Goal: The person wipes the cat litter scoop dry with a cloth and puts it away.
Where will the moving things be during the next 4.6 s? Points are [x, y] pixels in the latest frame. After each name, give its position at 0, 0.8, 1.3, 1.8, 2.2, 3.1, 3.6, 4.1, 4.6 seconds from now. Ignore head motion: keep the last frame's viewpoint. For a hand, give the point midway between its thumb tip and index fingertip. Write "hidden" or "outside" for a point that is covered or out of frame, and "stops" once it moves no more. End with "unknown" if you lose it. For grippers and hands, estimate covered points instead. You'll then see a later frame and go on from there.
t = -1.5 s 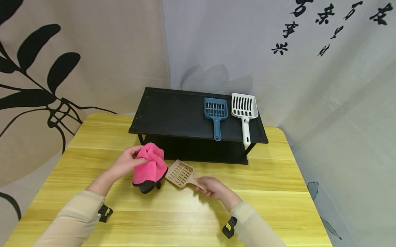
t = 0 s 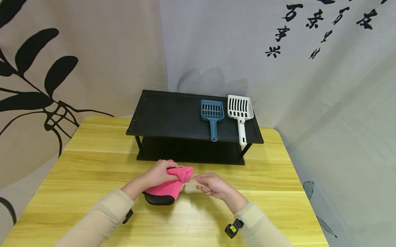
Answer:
pink cloth with black edge: [167, 185] [154, 174] [156, 173] [163, 175] [162, 176] [151, 171] [151, 171] [165, 179] [162, 177]
beige litter scoop: [187, 180] [190, 172] [185, 177] [184, 176] [183, 175] [192, 170] [189, 173] [186, 169] [186, 168]
left hand: [178, 176] [161, 168] [163, 162] [174, 165] [169, 165] [155, 156] [154, 157] [171, 165] [169, 163]
right hand: [190, 179] [200, 174] [194, 178] [189, 175] [190, 177] [202, 178] [200, 179] [197, 177] [196, 176]

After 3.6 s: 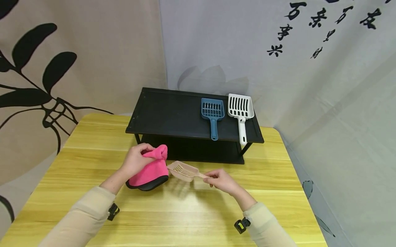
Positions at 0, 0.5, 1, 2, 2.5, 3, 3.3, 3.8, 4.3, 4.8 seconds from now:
pink cloth with black edge: [150, 170] [165, 178] [162, 176] [158, 163] [169, 166] [166, 170] [166, 168] [175, 171] [167, 173] [160, 175]
beige litter scoop: [189, 172] [186, 168] [186, 167] [192, 169] [186, 183] [187, 183] [188, 183] [184, 187] [187, 183] [195, 177]
left hand: [154, 155] [170, 164] [169, 162] [159, 151] [172, 156] [171, 159] [170, 157] [178, 158] [172, 157] [164, 157]
right hand: [200, 178] [197, 176] [196, 175] [205, 173] [199, 180] [200, 179] [202, 180] [197, 181] [201, 177] [209, 174]

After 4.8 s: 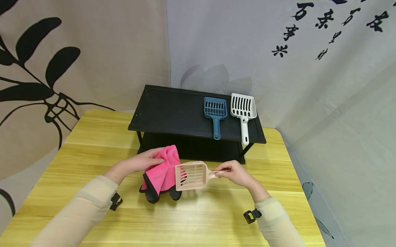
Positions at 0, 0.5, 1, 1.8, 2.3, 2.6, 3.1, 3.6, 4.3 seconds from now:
pink cloth with black edge: [161, 174] [152, 168] [149, 170] [151, 170] [151, 170] [151, 171] [152, 172] [150, 172] [141, 166]
beige litter scoop: [197, 176] [195, 153] [186, 133] [185, 125] [187, 120] [187, 118] [186, 116] [185, 112] [185, 110]
left hand: [166, 155] [150, 155] [148, 157] [149, 157] [149, 158] [150, 158] [151, 159] [149, 159] [140, 153]
right hand: [211, 173] [208, 159] [198, 145] [191, 143] [189, 144] [189, 144] [186, 145] [183, 141] [193, 147]

